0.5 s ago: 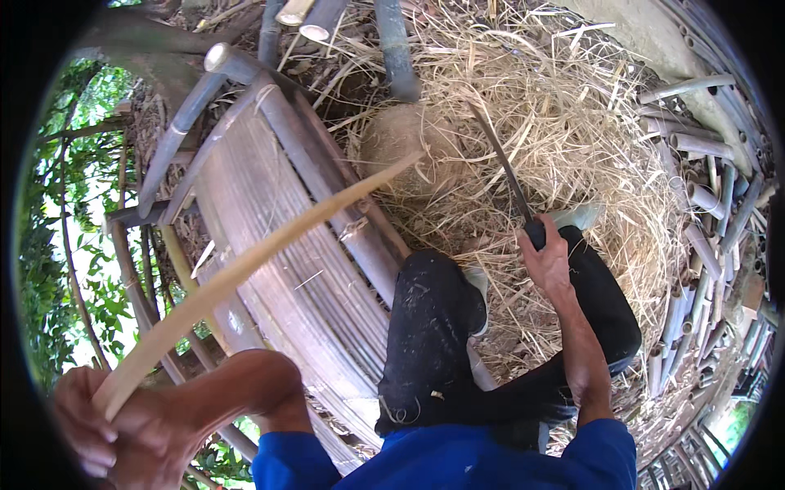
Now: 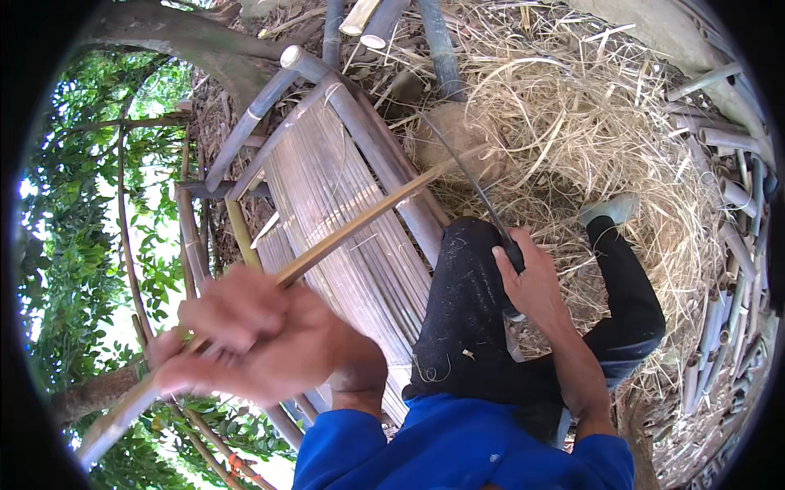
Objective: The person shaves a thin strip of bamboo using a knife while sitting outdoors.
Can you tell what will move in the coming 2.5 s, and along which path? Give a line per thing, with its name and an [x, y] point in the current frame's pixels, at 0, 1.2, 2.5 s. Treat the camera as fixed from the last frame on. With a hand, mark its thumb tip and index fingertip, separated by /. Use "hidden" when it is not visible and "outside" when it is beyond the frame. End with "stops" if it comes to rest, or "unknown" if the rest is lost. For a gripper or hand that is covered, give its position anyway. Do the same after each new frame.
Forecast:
long thin bamboo strip: [316, 252] [367, 239] [390, 206]
long knife with black handle: [478, 192] [419, 172] [385, 191]
left hand: [161, 408]/[165, 339] [199, 407]/[246, 355] [155, 378]/[194, 358]
right hand: [495, 251]/[503, 231] [455, 232]/[464, 217] [459, 223]/[469, 218]

